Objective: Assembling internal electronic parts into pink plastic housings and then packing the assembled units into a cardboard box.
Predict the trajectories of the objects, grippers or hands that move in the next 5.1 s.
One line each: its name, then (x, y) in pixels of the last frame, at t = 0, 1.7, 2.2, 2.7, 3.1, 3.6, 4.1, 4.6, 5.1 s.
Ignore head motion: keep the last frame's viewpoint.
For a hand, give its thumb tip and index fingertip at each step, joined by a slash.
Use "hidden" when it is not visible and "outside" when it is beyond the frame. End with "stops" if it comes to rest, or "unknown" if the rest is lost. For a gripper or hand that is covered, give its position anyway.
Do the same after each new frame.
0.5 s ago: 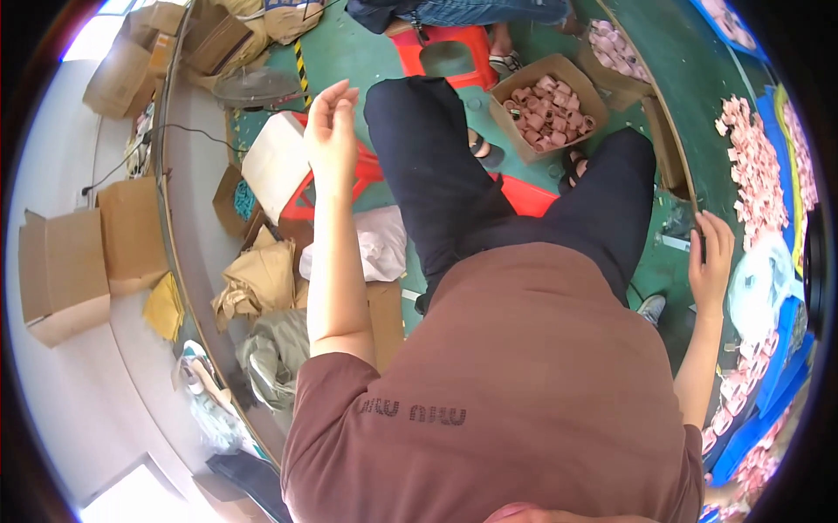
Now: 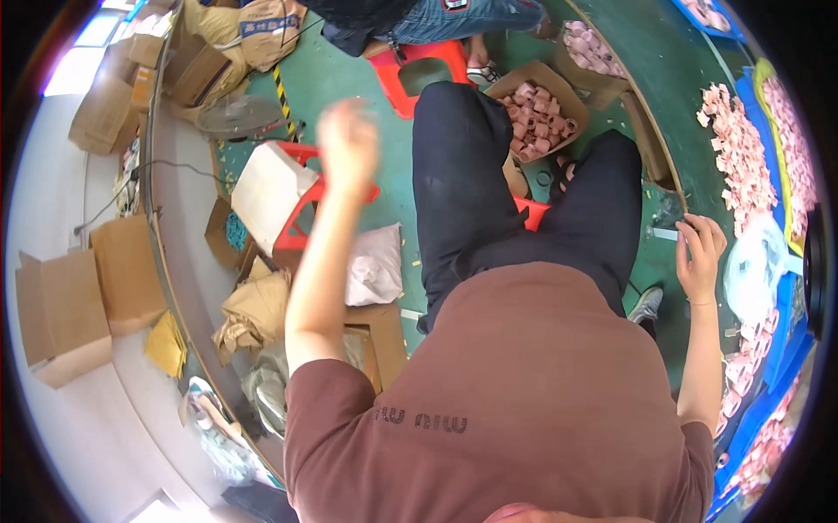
left hand: (351, 132)/(345, 118) (318, 191)/(342, 168) (317, 191)/(336, 168) (324, 193)/(344, 170) (337, 131)/(378, 94) (437, 41)/(509, 30) (451, 38)/(508, 30) (489, 16)/(544, 20) (665, 38)/(700, 70)
right hand: (683, 234)/(682, 222) (487, 153)/(468, 137) (491, 114)/(479, 101) (435, 140)/(420, 112) (586, 116)/(585, 112) (614, 218)/(612, 212) (539, 206)/(530, 182) (672, 246)/(678, 242) (650, 334)/(649, 327)

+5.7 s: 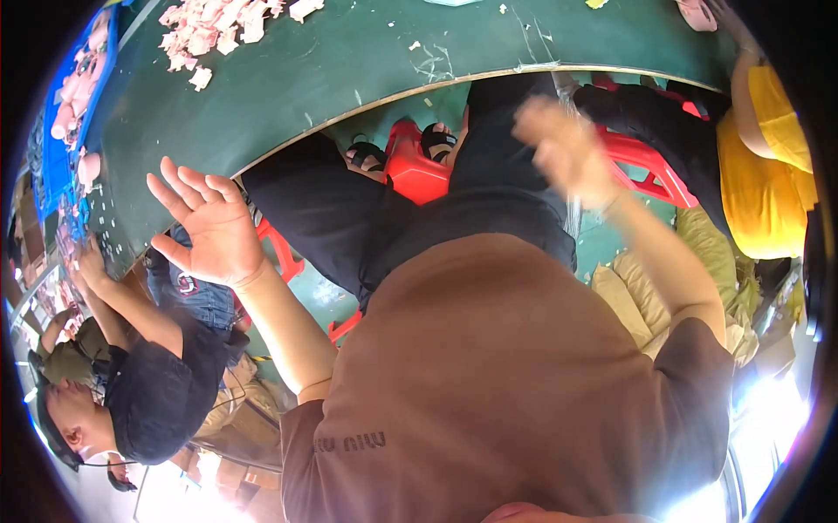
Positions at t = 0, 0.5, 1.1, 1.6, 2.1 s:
left hand: (151, 254)/(148, 178) (167, 292)/(154, 227) (175, 307)/(155, 259) (208, 278)/(198, 228) (169, 155)/(186, 91)
right hand: (539, 154)/(524, 127) (512, 215)/(484, 196) (414, 122)/(393, 107) (379, 82)/(371, 61) (445, 123)/(440, 118)

